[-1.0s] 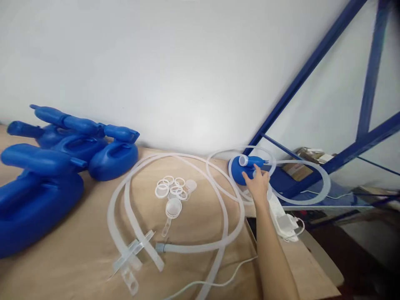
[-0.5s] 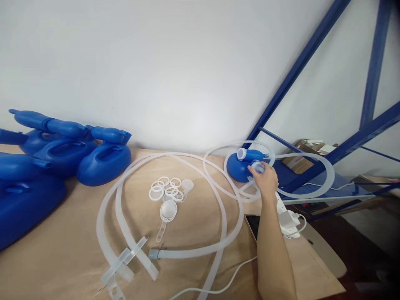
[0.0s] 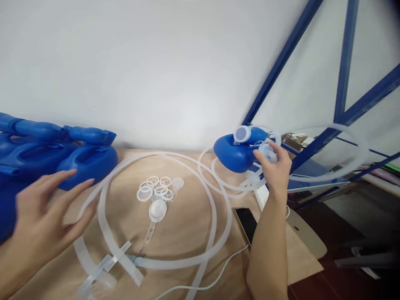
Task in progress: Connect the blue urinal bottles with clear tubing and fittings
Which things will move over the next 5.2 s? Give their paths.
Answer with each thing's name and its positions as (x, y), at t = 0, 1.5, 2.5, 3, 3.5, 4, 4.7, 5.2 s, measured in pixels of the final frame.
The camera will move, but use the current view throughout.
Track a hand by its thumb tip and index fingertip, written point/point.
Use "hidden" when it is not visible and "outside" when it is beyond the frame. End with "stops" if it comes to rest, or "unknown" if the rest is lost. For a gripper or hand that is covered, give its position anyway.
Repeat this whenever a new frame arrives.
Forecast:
small blue urinal bottle: (241, 150) (194, 176) stops
clear tube with screw cap: (201, 171) (222, 216) (220, 220) (219, 220) (215, 219) (214, 219) (211, 218) (210, 219)
clear tube with gray connector: (364, 148) (290, 153) (290, 159) (289, 161) (281, 158) (283, 159) (289, 162) (285, 156)
clear lid with strap: (242, 133) (190, 175) (187, 184) (186, 190) (182, 189) (190, 194) (175, 232) (175, 232)
white plastic ring: (242, 133) (189, 171) (192, 170) (175, 176) hidden hidden hidden hidden
left hand: (105, 193)/(103, 174) (191, 176)/(190, 172) (195, 176)/(191, 178) (176, 183)/(168, 186) (195, 173)/(191, 175) (196, 172)/(187, 177) (191, 174)/(187, 162) (194, 176)/(187, 164)
right hand: (254, 151)/(265, 143) (194, 177)/(190, 161) (197, 174)/(194, 158) (200, 174)/(196, 158) (199, 174)/(195, 158) (198, 174)/(194, 159) (202, 178)/(196, 156) (216, 154)/(219, 159)

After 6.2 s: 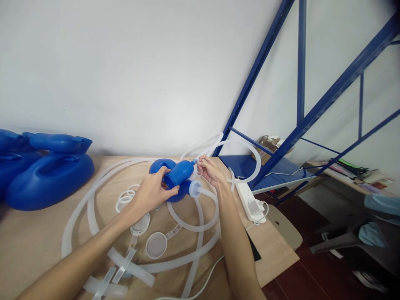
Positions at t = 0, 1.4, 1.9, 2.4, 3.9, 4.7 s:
small blue urinal bottle: (175, 178) (175, 177) (176, 176) (180, 177) (178, 179) (193, 161)
clear tube with screw cap: (193, 228) (192, 227) (193, 227) (191, 228) (191, 228) (197, 217)
clear tube with gray connector: (258, 158) (258, 161) (256, 161) (261, 157) (213, 125) (246, 163)
left hand: (178, 186)/(172, 174) (181, 187)/(173, 173) (179, 187)/(174, 176) (186, 179)/(180, 166) (187, 180)/(182, 167) (192, 156)/(187, 149)
right hand: (197, 164)/(201, 161) (196, 164)/(202, 162) (201, 154)/(202, 158) (206, 137)/(205, 150) (207, 129)/(209, 135) (223, 168)/(225, 175)

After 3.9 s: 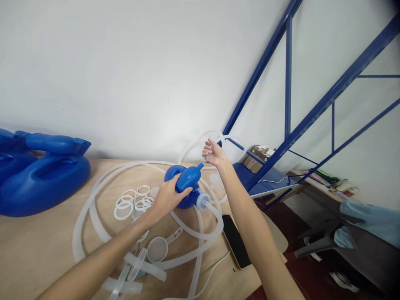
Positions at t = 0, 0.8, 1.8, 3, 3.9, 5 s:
small blue urinal bottle: (185, 185) (195, 168) (203, 173) (206, 174) (202, 175) (202, 175)
clear tube with screw cap: (194, 233) (200, 222) (199, 216) (196, 223) (150, 210) (141, 163)
clear tube with gray connector: (216, 135) (243, 170) (231, 177) stops
left hand: (190, 185)/(184, 172) (196, 163)/(190, 156) (209, 170)/(205, 162) (201, 182)/(211, 163) (146, 193)/(138, 178) (124, 176)/(123, 167)
right hand: (209, 138)/(211, 143) (221, 175)/(224, 181) (209, 177)/(205, 174) (214, 190)/(218, 174) (189, 192)/(202, 169) (241, 180)/(242, 180)

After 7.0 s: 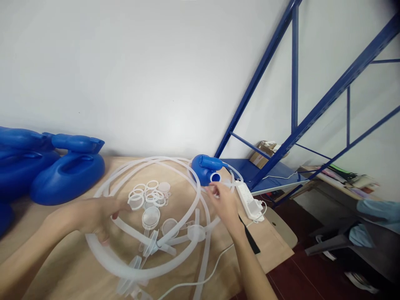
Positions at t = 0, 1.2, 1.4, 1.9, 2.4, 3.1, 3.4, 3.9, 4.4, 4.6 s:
small blue urinal bottle: (206, 169) (208, 169) (209, 169) (209, 169) (213, 168) (229, 165) stops
clear tube with screw cap: (100, 193) (150, 165) stops
clear tube with gray connector: (232, 170) (232, 170) (232, 170) (232, 170) (232, 170) (236, 177) (234, 178) (212, 180) (208, 175) (199, 170)
white plastic ring: (215, 178) (213, 175) (214, 176) hidden hidden hidden hidden (180, 203) stops
left hand: (104, 237)/(131, 210) (205, 177)/(203, 171) (206, 178)/(203, 172) (202, 175)/(202, 169) (213, 179)/(205, 163) (228, 173)/(222, 163) (222, 172)/(220, 166) (203, 176)/(203, 174) (196, 155)/(201, 155) (189, 149)/(192, 149)
right hand: (205, 190)/(207, 186) (211, 173)/(211, 179) (210, 174)/(209, 182) (160, 219)/(168, 216) (221, 182)/(225, 177) (212, 194)/(212, 192) (212, 189)/(212, 190) (216, 186)/(216, 187) (220, 192)/(227, 177) (221, 192)/(229, 177)

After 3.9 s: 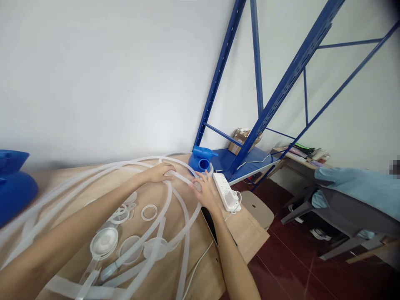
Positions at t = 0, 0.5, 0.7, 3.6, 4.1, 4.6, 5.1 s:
clear tube with gray connector: (184, 179) (178, 175) (165, 171) hidden (51, 164) (81, 177) (70, 170)
left hand: (175, 176)/(176, 174) (159, 155)/(165, 154) (143, 149)/(149, 148) unknown
right hand: (190, 185)/(190, 185) (195, 190)/(203, 172) (197, 189)/(204, 172) (173, 180)/(175, 170) (158, 243)/(143, 206) (176, 179)/(168, 167) (164, 202)/(154, 190)

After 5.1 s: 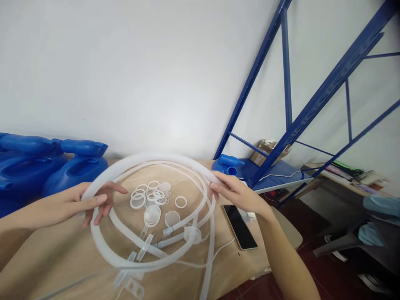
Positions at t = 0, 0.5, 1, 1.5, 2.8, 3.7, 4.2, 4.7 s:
blue urinal bottle with handle: (78, 170) (78, 170) (78, 170) hidden (187, 174) (182, 176) stops
clear tube with gray connector: (150, 157) (143, 236) (151, 242) stops
white plastic ring: hidden hidden hidden hidden hidden (159, 188) (166, 164) (166, 165)
left hand: (110, 193)/(125, 191) (131, 242)/(137, 235) (120, 209)/(123, 202) unknown
right hand: (211, 184)/(200, 178) (209, 190)/(196, 189) (211, 196)/(197, 194) (170, 208)/(161, 201) (189, 160)/(194, 154) (184, 171)/(194, 154) (181, 175)/(187, 154) (180, 173)/(185, 156)

